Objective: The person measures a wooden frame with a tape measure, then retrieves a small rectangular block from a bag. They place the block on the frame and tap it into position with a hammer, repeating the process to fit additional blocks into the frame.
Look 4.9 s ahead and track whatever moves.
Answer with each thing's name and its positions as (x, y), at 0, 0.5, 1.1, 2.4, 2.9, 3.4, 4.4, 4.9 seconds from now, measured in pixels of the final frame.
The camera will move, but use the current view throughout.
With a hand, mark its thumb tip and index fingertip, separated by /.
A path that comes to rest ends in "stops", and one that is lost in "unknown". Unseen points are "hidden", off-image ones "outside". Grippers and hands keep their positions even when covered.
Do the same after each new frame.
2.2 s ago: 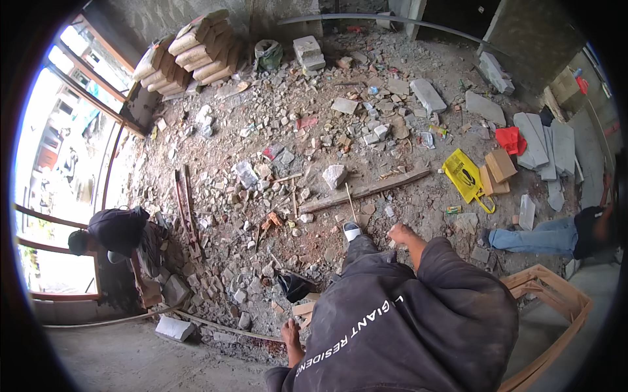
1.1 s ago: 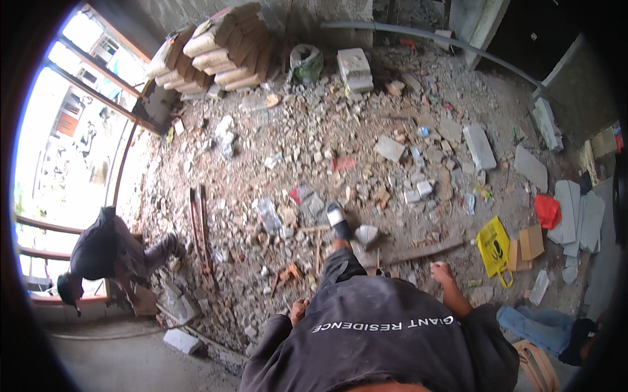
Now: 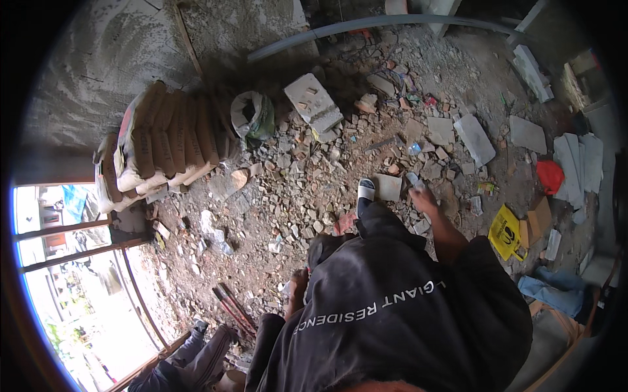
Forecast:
dark-handled hammer: (381, 143) (381, 143) (381, 143) (392, 144) (414, 139) (449, 139) (447, 143) (499, 108)
left hand: (308, 269)/(305, 274) (308, 191)/(305, 193) (316, 177)/(309, 168) (315, 139)/(314, 131) (325, 151)/(324, 143) (351, 125)/(343, 123) (366, 47)/(360, 46) (430, 27)/(424, 26)
right hand: (409, 190)/(413, 190) (405, 185)/(408, 182) (371, 164)/(371, 165) (379, 150)/(383, 157) (401, 156)/(408, 160) (429, 148)/(431, 161) (433, 146)/(430, 157) (464, 116)/(466, 120)

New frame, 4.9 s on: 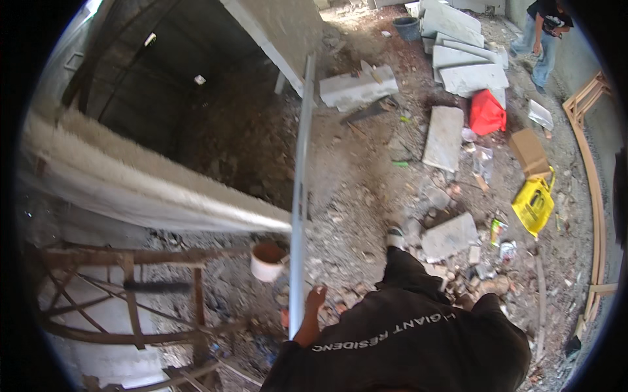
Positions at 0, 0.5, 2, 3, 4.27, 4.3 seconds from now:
dark-handled hammer: (466, 265) (431, 157) (425, 173) (382, 152) (380, 215) (382, 217)
orange and black tape measure: hidden hidden (365, 76) (360, 91) hidden hidden
left hand: (327, 286)/(321, 286) (326, 241)/(326, 245) (356, 96)/(351, 100) (358, 101)/(356, 102) (429, 129)/(427, 135) (430, 130)/(428, 135)
right hand: (447, 286)/(449, 281) (428, 177)/(434, 180) (418, 197)/(419, 201) (372, 155)/(370, 166) (365, 208)/(360, 214) (369, 209)/(362, 214)

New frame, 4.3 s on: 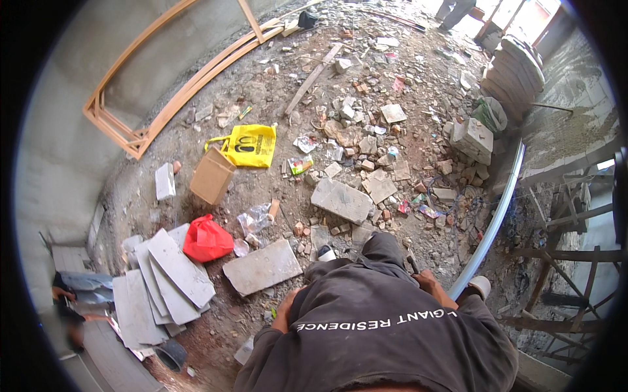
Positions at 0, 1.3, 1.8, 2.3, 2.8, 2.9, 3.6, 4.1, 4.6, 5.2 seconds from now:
dark-handled hammer: (413, 265) hidden (380, 89) (315, 34) (307, 8) (308, 7) outside outside outside outside
orange and black tape measure: hidden hidden (284, 97) (292, 39) (300, 5) (300, 4) outside outside outside outside
left hand: (305, 294)/(309, 292) (314, 182)/(313, 190) (281, 96)/(283, 100) (292, 43)/(294, 48) (306, 8)/(304, 16) (307, 8)/(305, 15) outside/(286, 3) outside outside outside
right hand: (410, 280)/(415, 280) (423, 189)/(426, 190) (372, 90)/(376, 95) (314, 34)/(318, 39) (304, 8)/(304, 13) (304, 7)/(304, 12) outside outside outside outside

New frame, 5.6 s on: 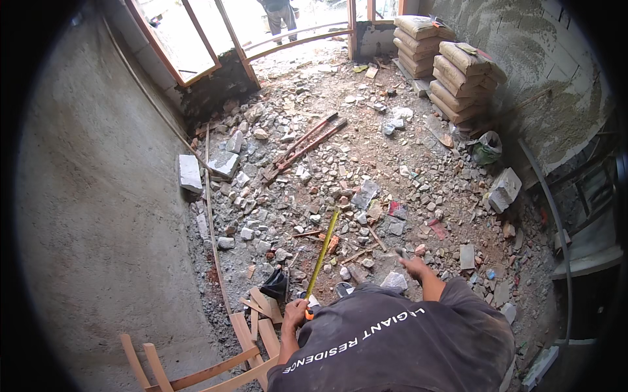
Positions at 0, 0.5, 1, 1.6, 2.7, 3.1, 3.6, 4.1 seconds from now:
dark-handled hammer: (403, 256) (399, 275) (390, 269) hidden hidden hidden hidden hidden
orange and black tape measure: (307, 313) (301, 308) (298, 292) (274, 246) (283, 226) (299, 231) (309, 308) (342, 361)
left hand: (306, 301)/(308, 305) (298, 294)/(299, 298) (294, 280)/(297, 283) (272, 229)/(275, 237) (277, 210)/(282, 212) (294, 214)/(300, 216) (301, 297)/(305, 300) (336, 356)/(341, 359)
right hand: (398, 261)/(405, 270) (397, 278)/(405, 285) (389, 274)/(399, 281) (361, 260)/(370, 270) (383, 264)/(390, 271) (391, 263)/(398, 271) (384, 269)/(394, 267) (358, 295)/(372, 284)

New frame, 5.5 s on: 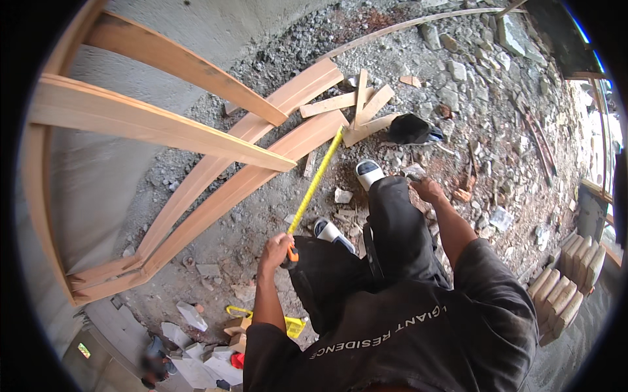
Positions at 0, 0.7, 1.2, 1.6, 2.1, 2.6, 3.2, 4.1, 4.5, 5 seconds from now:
dark-handled hammer: (415, 176) (403, 169) (395, 165) stops
orange and black tape measure: (289, 256) (292, 192) (297, 193) (297, 188) (302, 191) (307, 183) (304, 148) stops
crossed wooden slats: (351, 99) (351, 99) (355, 98) (392, 65) (409, 84) stops
left hand: (288, 235)/(290, 244) (286, 178)/(287, 183) (290, 181)/(289, 186) (291, 175)/(290, 181) (299, 174)/(297, 181) (311, 167)/(308, 174) (307, 133)/(300, 135) stops
right hand: (411, 182)/(421, 181) (377, 138)/(383, 126) (365, 100)/(357, 89) (395, 74)/(399, 59) (375, 88)/(381, 80) (371, 96)/(370, 96) (360, 101)/(359, 101) (372, 92)/(371, 93) stops

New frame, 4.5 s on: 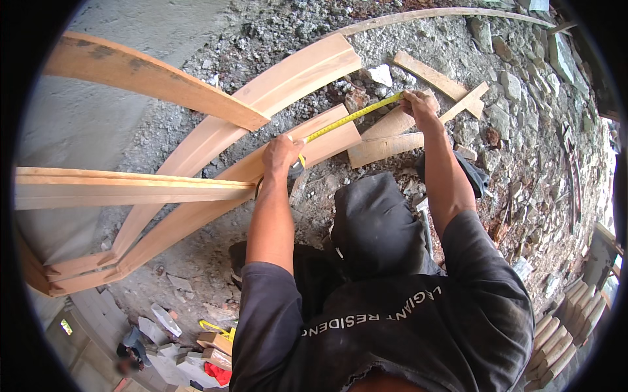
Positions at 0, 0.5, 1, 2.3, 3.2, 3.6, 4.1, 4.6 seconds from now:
orange and black tape measure: (296, 164) (296, 165) (291, 166) (295, 165) (295, 170) (291, 171) (291, 174) (280, 173)
rectangular wooden block: (397, 119) (397, 119) (397, 119) (401, 118) (400, 115) (371, 139) (346, 137) (356, 133)
right hand: (405, 90)/(402, 93) (405, 91)/(403, 93) (402, 93)/(400, 96) (400, 128)/(394, 107) (416, 124)/(416, 121) (377, 153)/(378, 152) (361, 151)/(357, 160) (359, 140)/(357, 151)

